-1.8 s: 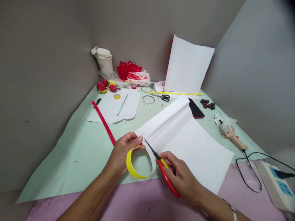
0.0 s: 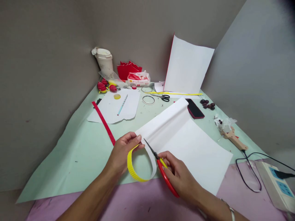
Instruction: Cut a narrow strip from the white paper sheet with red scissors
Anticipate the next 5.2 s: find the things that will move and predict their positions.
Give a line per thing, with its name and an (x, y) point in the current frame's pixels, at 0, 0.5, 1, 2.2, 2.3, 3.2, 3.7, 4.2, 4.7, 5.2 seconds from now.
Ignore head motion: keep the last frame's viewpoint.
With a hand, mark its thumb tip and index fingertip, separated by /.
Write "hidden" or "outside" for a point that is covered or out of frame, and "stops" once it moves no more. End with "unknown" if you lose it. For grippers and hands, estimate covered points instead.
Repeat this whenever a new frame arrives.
white paper sheet with yellow back: (186, 146) (187, 146) (187, 147) (188, 147) (190, 147) (191, 151) (190, 151) (188, 152) (186, 151) (184, 152)
right hand: (161, 166)/(157, 164) (160, 165)/(157, 165) (160, 165)/(157, 164) (159, 163)/(157, 164) (159, 164)/(156, 164) (158, 163)/(155, 163) (158, 163)/(155, 164) (159, 163)/(156, 162) (157, 161)/(155, 162) (158, 160)/(155, 159)

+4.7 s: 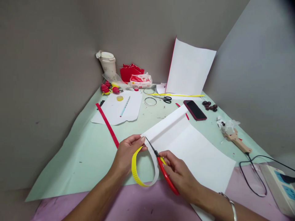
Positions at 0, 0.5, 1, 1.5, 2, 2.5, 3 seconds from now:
red-handled scissors: (162, 166) (161, 165) (161, 165) (161, 164) (160, 163) (159, 163) (178, 150)
white paper sheet with yellow back: (189, 153) (187, 154) (186, 154) (186, 154) (185, 154) (185, 155) (197, 161)
curled yellow and white paper strip: (141, 183) (140, 183) (139, 183) (139, 184) (138, 183) (138, 184) (139, 173)
left hand: (146, 138)/(146, 138) (147, 138)/(144, 140) (145, 138)/(143, 141) (146, 138)/(144, 141) (146, 138)/(143, 141) (146, 138)/(144, 142) (141, 134)/(140, 137)
right hand: (160, 162)/(157, 163) (160, 162)/(157, 160) (159, 162)/(156, 161) (158, 160)/(156, 161) (157, 159)/(155, 160) (156, 158)/(154, 159) (176, 148)/(172, 143)

